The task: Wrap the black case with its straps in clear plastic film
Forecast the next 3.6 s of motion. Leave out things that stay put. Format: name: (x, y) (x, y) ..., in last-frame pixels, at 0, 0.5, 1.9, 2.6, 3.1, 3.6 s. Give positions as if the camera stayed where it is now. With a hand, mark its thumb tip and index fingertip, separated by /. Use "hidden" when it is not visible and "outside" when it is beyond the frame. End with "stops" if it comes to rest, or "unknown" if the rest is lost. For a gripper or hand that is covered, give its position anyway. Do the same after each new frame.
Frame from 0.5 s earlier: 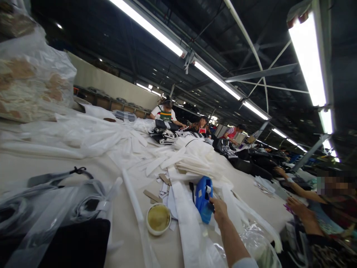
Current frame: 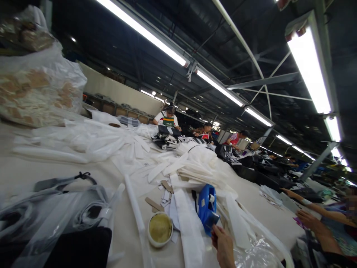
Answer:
black case with wrapped straps: hidden hidden outside outside (41, 267) (41, 260)
small piece of clear tape: (215, 223) (160, 228) (53, 241) (42, 246) (53, 243) hidden
right hand: (217, 224)/(212, 229) (158, 238)/(162, 247) (62, 238)/(64, 245) (55, 242)/(55, 252) (50, 250)/(58, 233) outside/(29, 260)

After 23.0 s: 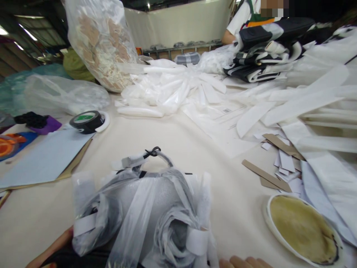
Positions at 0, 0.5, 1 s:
black case with wrapped straps: hidden (149, 232) (139, 241)

